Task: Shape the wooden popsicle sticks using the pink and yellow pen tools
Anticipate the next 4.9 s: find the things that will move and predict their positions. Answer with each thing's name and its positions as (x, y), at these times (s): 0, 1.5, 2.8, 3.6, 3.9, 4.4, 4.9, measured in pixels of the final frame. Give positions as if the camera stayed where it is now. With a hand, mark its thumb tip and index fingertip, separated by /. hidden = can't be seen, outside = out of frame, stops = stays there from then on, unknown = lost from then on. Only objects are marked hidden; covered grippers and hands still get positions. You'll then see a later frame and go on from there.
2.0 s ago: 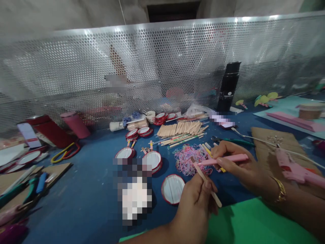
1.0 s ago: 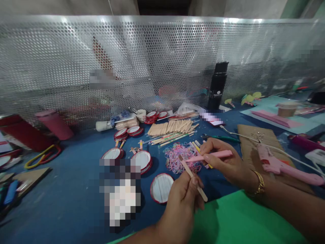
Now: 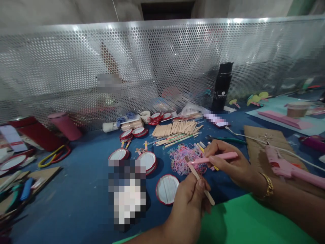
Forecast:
right hand: (209, 157)/(210, 160) (212, 161)/(211, 160) (208, 153)/(214, 162) stops

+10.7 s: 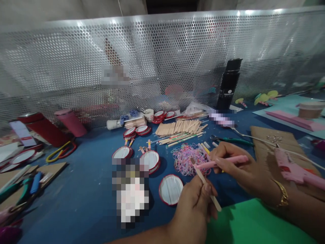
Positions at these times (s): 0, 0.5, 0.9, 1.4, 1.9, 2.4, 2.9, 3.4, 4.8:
pink pen: (222, 163) (224, 160) (224, 160) (224, 160) (225, 160) (224, 161) (225, 161) (225, 162) (218, 157)
right hand: (216, 159)/(221, 168) (217, 156)/(221, 166) (218, 155)/(221, 165) (216, 156)/(221, 166) (218, 157)/(222, 164) (217, 157)/(220, 165) (219, 159)/(219, 161) (217, 161)/(218, 163) (211, 159)/(208, 156)

